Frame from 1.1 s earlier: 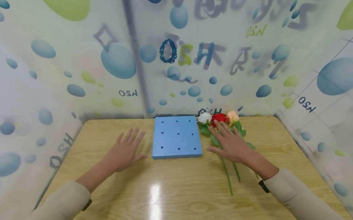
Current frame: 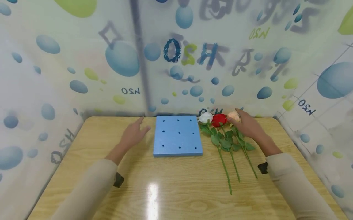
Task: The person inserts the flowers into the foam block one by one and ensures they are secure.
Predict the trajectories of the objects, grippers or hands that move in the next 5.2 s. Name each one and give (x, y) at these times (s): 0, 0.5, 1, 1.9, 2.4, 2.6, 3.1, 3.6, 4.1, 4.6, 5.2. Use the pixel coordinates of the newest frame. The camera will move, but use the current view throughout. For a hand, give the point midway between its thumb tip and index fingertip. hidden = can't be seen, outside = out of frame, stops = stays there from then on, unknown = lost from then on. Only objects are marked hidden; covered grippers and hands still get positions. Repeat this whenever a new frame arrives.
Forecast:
peach rose: (239, 136) (239, 136) (239, 136) (240, 136) (241, 134) (242, 133) (240, 128) (234, 121) (228, 116) (222, 112) (211, 110)
left hand: (143, 121) (145, 125) (150, 129) (152, 134) stops
right hand: (229, 114) (241, 122) (240, 130) (237, 138) (239, 134) (240, 132) (235, 126) (231, 120) (224, 113) (217, 109) (208, 106)

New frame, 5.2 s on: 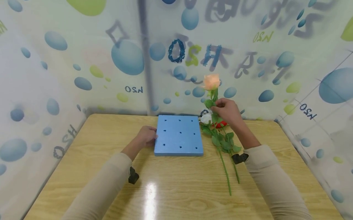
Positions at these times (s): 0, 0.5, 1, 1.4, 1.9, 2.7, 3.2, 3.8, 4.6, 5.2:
peach rose: (214, 110) (208, 105) (203, 100) (195, 96) (188, 93) (177, 90) (169, 87) (165, 89) (164, 91) (160, 91)
right hand: (210, 107) (204, 103) (199, 99) (191, 96) (184, 93) (175, 90) (166, 88) (162, 89) (161, 92) (157, 93)

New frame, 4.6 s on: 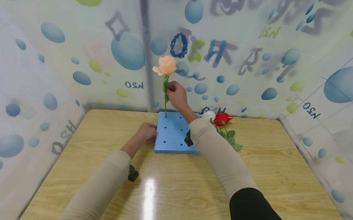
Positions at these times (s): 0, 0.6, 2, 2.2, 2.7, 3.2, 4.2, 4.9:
right hand: (162, 88) (158, 89) (157, 90) (160, 89) (179, 81) (199, 80) (216, 95) (220, 107)

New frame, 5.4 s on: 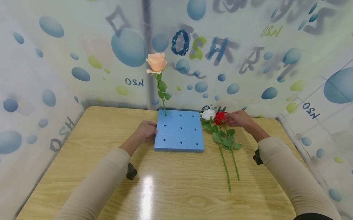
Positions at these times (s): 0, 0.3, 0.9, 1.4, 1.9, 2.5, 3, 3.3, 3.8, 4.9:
red rose: (228, 135) (228, 135) (228, 135) (228, 135) (230, 133) (230, 127) (228, 119) (226, 111) (221, 92) (202, 80)
right hand: (222, 116) (224, 121) (222, 129) (223, 131) (223, 126) (224, 119) (222, 110) (221, 101) (218, 83) (202, 68)

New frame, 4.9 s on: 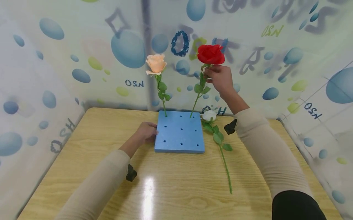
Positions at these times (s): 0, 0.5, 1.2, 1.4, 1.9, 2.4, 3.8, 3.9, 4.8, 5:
red rose: (202, 81) (194, 81) (185, 85) (184, 86) (181, 86) stops
right hand: (202, 69) (194, 71) (184, 76) (182, 78) (178, 79) (177, 79) (201, 81) (204, 82) (214, 104) (214, 108)

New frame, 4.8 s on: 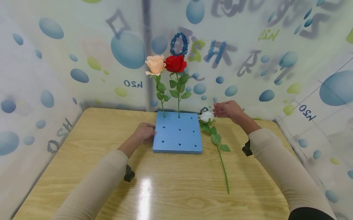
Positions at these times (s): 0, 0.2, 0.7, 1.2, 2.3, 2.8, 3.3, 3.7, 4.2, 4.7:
white rose: (215, 138) (215, 138) (215, 138) (215, 138) (215, 138) (218, 135) (225, 124) (226, 117) (225, 105) (220, 94)
right hand: (212, 105) (212, 109) (211, 119) (210, 125) (207, 129) (210, 124) (218, 113) (220, 106) (220, 94) (218, 84)

